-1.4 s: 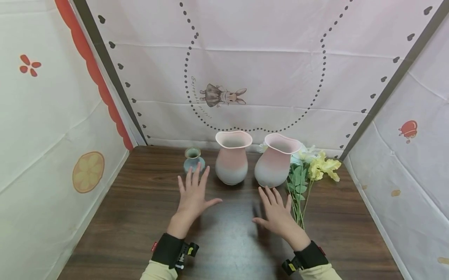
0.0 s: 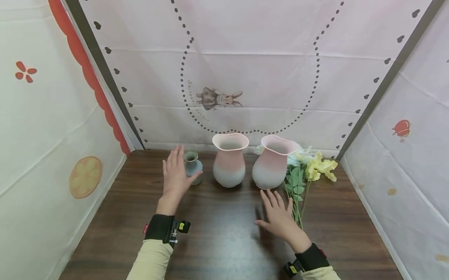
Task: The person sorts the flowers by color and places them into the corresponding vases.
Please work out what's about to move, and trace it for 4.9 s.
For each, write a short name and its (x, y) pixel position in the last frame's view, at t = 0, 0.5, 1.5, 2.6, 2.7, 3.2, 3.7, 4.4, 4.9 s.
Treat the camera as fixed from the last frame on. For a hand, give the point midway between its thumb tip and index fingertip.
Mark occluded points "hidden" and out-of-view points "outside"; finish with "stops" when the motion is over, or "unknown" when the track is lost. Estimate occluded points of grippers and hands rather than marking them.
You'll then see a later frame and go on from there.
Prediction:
right hand: (249, 204) (250, 205) (250, 207) (264, 198) (266, 197) (280, 190) (288, 189) (289, 192) (289, 193)

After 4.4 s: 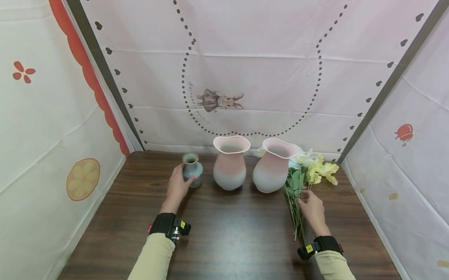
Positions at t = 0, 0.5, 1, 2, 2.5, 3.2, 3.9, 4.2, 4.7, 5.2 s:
white artificial flower: (306, 159) (306, 159) (306, 158) (305, 154) (306, 146) (321, 123) (330, 97) (332, 85) (326, 72) (323, 67)
right hand: (290, 195) (290, 197) (289, 198) (292, 196) (295, 190) (302, 172) (305, 155) (304, 147) (297, 138) (293, 134)

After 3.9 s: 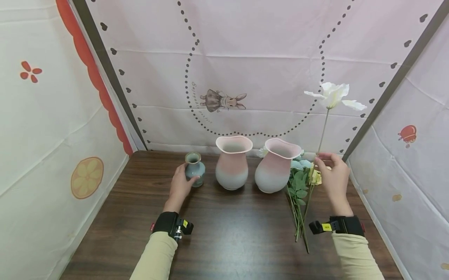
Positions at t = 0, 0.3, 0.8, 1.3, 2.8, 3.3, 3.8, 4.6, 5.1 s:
white artificial flower: (333, 97) (335, 85) (328, 73) (326, 67) (317, 72) (314, 73) (309, 76) (276, 139) (276, 139)
right hand: (307, 155) (306, 148) (299, 138) (295, 135) (288, 133) (286, 133) (285, 135) (286, 138) (290, 140)

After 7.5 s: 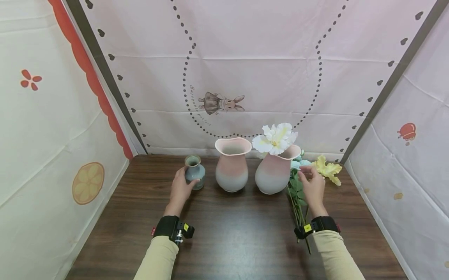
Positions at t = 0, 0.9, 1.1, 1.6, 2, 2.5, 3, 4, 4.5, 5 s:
white artificial flower: hidden hidden hidden hidden hidden (296, 159) (304, 156) (317, 127) (335, 106) (337, 86)
right hand: (290, 169) (286, 179) (284, 181) (281, 188) (280, 190) (283, 188) (289, 182) (299, 159) (304, 142) (300, 125)

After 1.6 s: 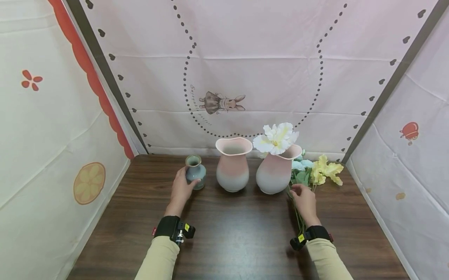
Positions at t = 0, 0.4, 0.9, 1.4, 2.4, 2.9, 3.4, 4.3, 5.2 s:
white artificial flower: hidden hidden (297, 159) (305, 156) (318, 127) (336, 106) (339, 85) (315, 83) (292, 155)
right hand: (282, 187) (281, 190) (284, 187) (290, 181) (300, 159) (306, 141) (301, 124) (285, 122) (288, 136)

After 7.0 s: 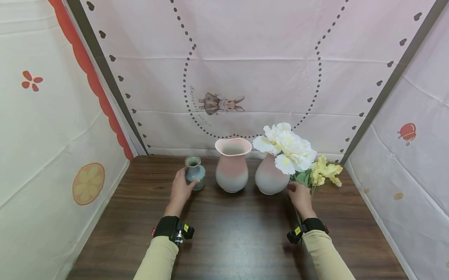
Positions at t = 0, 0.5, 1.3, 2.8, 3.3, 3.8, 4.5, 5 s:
white artificial flower: hidden hidden hidden (359, 103) (398, 110) (396, 103) (343, 101) hidden
right hand: (279, 187) (280, 187) (285, 181) (311, 153) (317, 144) (315, 134) (298, 138) unknown

